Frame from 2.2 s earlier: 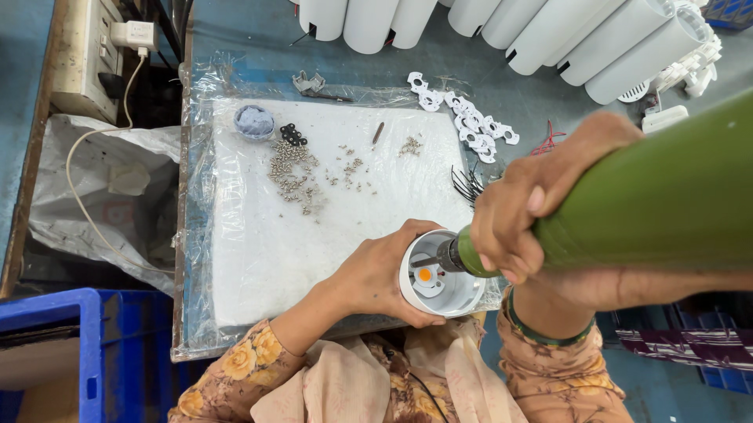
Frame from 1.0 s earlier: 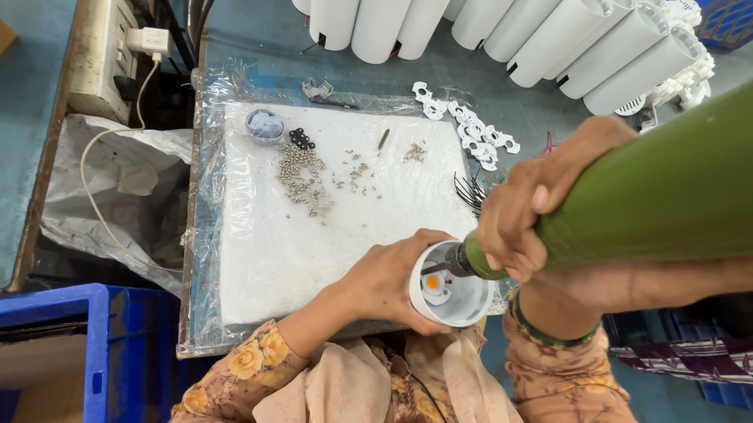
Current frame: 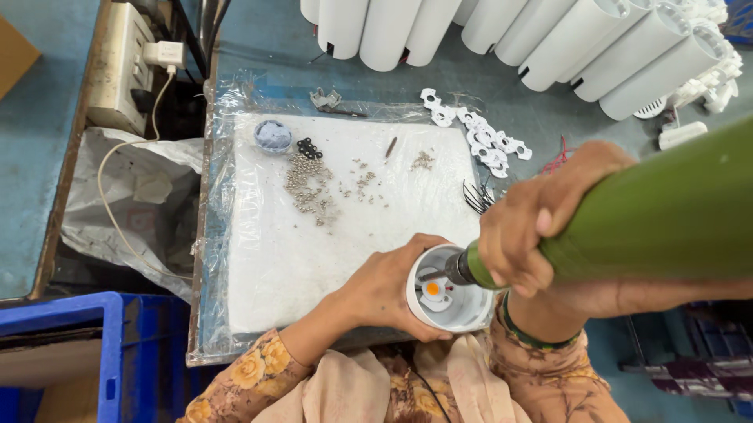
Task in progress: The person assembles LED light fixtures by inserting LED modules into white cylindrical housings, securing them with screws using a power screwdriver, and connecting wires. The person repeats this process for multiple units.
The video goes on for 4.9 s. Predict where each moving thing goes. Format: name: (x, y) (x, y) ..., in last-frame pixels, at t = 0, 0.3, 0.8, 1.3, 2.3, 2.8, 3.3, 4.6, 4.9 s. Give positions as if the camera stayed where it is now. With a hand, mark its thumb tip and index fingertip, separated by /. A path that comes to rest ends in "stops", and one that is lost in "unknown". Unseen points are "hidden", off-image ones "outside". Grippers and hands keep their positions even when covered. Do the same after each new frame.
green power screwdriver: (629, 221) (716, 240) (701, 320) (682, 325) (650, 325) (634, 341) (644, 359) (527, 26) outside
white cylindrical housing: (449, 289) (452, 292) (446, 301) (452, 303) (461, 311) (464, 307) (458, 298) (428, 281) (428, 271)
left hand: (442, 337)/(447, 245) (444, 344)/(450, 252) (441, 350)/(449, 259) (445, 352)/(452, 259) (450, 358)/(460, 266) (453, 352)/(460, 261) (453, 349)/(458, 258) (439, 332)/(439, 238) (433, 325)/(434, 233)
right hand: outside/(565, 234) outside/(678, 205) outside/(723, 295) outside/(724, 301) (730, 324)/(709, 320) (693, 331)/(676, 361) (720, 361)/(690, 355) (491, 45)/(487, 14) (502, 31)/(503, 2)

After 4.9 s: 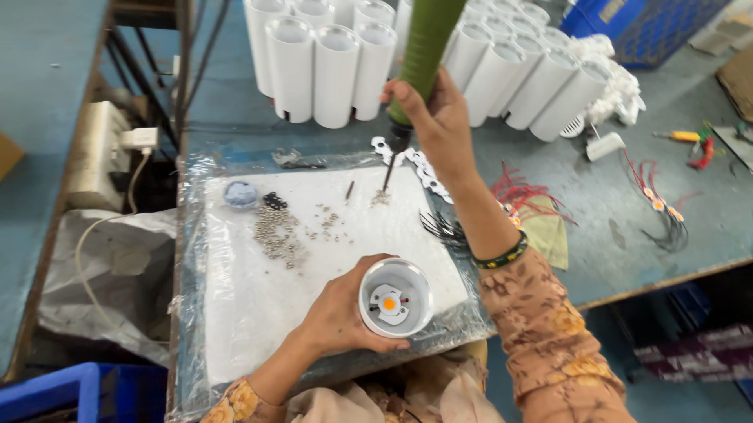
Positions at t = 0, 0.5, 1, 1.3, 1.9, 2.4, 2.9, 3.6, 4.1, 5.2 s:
green power screwdriver: (424, 53) (436, 10) (458, 12) outside (373, 1) (379, 1) (395, 23) (415, 43) (441, 46) (435, 74)
white cylindrical housing: (394, 298) (223, 93) (244, 52) (242, 47) (247, 67) stops
left hand: (398, 344)/(390, 260) (260, 84)/(176, 26) (282, 15)/outside outside (322, 128)/(323, 98) (326, 174)/(329, 164) (353, 200)/(356, 201) (350, 217)/(367, 220) (361, 227)/(363, 227) (369, 250)/(369, 259)
right hand: (402, 88)/(403, 67) (401, 65)/(411, 58) (415, 90)/(419, 65) (413, 91)/(416, 66) (353, 74)/(354, 59) (353, 73)/(352, 52) (375, 95)/(365, 76) (394, 102)/(381, 82) (423, 99)/(399, 86) (455, 105)/(401, 97)

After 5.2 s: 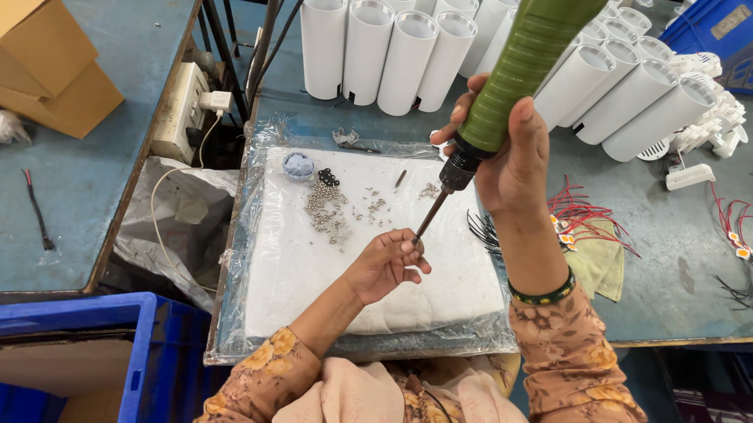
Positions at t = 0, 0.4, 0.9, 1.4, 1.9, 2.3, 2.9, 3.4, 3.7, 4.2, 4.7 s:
green power screwdriver: (518, 71) (513, 74) (510, 81) (532, 84) (526, 86) (467, 47) (446, 47) (443, 9) stops
left hand: (408, 243)/(406, 251) (405, 241)/(410, 246) (408, 245)/(416, 244) (184, 165)/(207, 188) (204, 240)/(206, 241) (209, 239)/(211, 238) (217, 224)/(218, 222) (237, 220)/(233, 210) (233, 206)/(218, 187) (453, 239)/(457, 232) (614, 115)/(653, 45)
right hand: (533, 106)/(473, 91) (528, 110)/(471, 94) (519, 116)/(473, 100) (525, 137)/(487, 118) (518, 126)/(491, 112) (452, 70)/(451, 51) (429, 32)/(433, 23) (447, 76)/(470, 40) (518, 190)/(511, 179) (575, 249)/(560, 265) (564, 246)/(553, 269)

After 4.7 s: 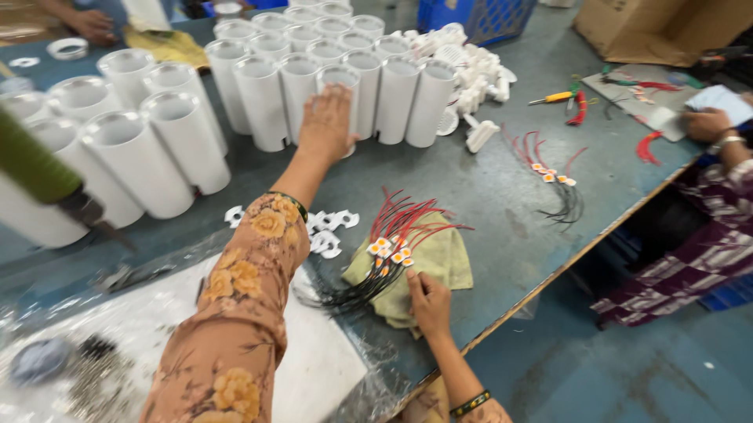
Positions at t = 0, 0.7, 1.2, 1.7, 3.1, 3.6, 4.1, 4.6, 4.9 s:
white cylindrical housing: (338, 108) (334, 156) (246, 373) (374, 324) (382, 332) (374, 342) (351, 381) (320, 362) (318, 369)
left hand: (373, 131)/(359, 58) (349, 155)/(354, 142) outside/(224, 421) outside/(148, 415) (242, 415)/(259, 399) outside/(174, 414) outside/(187, 422) outside/(256, 416) (279, 395)/(277, 385)
right hand: (408, 267)/(413, 292) (403, 260)/(414, 286) (305, 372)/(302, 328) (344, 371)/(364, 314) (349, 388)/(374, 319) (341, 404)/(369, 336) outside/(329, 368) outside/(276, 396) outside/(276, 384)

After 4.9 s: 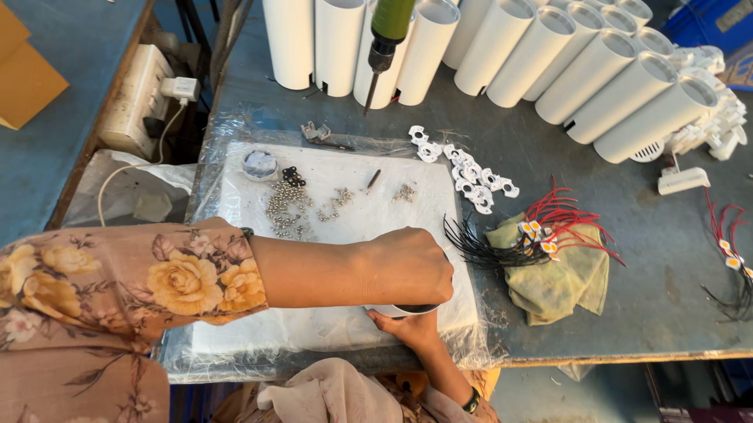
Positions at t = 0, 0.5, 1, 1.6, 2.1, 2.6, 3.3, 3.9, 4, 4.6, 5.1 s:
white cylindrical housing: (412, 291) (401, 292) (408, 283) (412, 276) (432, 277) (435, 282) (433, 288) (398, 291) (397, 292) (392, 303) (370, 275)
translucent round film piece: hidden hidden hidden (299, 174) (140, 207) (150, 207) hidden hidden hidden hidden hidden
left hand: (417, 289)/(416, 280) (396, 295)/(393, 288) (376, 284)/(375, 282) (268, 159)/(271, 153) (140, 189)/(149, 178) (159, 199)/(151, 200) (178, 206)/(161, 209) (193, 243)/(193, 221) (259, 282)/(264, 242) (384, 336)/(384, 253) (374, 309)/(363, 243)
right hand: (370, 313)/(388, 281) (365, 318)/(383, 282) (369, 317)/(384, 281) (377, 310)/(398, 277) (396, 306)/(416, 276) (406, 283)/(438, 238) (395, 298)/(426, 257) (357, 344)/(436, 300) (357, 341)/(429, 296) (366, 339)/(394, 300) (364, 320)/(398, 286)

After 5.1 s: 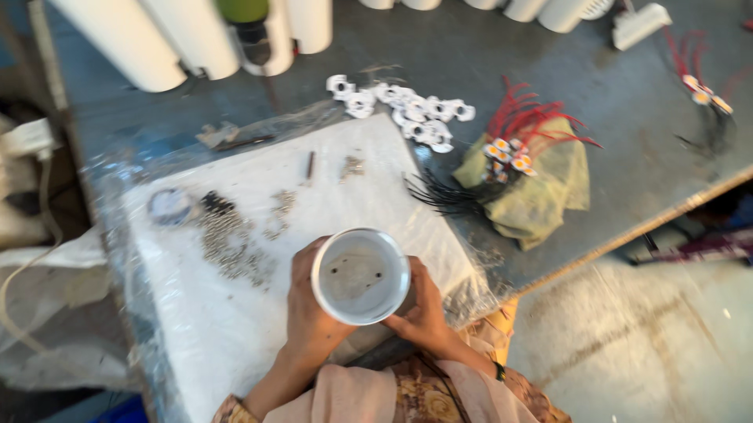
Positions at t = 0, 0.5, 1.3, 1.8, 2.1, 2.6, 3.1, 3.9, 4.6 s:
white cylindrical housing: (360, 277) (342, 266) (359, 262) stops
LED module with red and black wires: hidden hidden (532, 114) (747, 62) (437, 340) (259, 332) (198, 282) (211, 281) (211, 281)
thin paste applicator stick: hidden hidden hidden hidden hidden hidden hidden (191, 206) (209, 198)
left hand: (379, 302)/(339, 243) (378, 297)/(314, 244) (302, 294)/(280, 269) (296, 286)/(276, 264) (140, 342)/(121, 321) (236, 350)/(227, 344) (186, 287)/(178, 281) (201, 285)/(194, 278) (202, 285)/(195, 278)
right hand: (373, 308)/(394, 262) (519, 183)/(515, 181) (531, 103)/(528, 106) (736, 89)/(709, 98) (452, 336)/(448, 321) (281, 316)/(281, 329) (207, 232)/(199, 212) (196, 206)/(193, 199) (211, 198)/(213, 186)

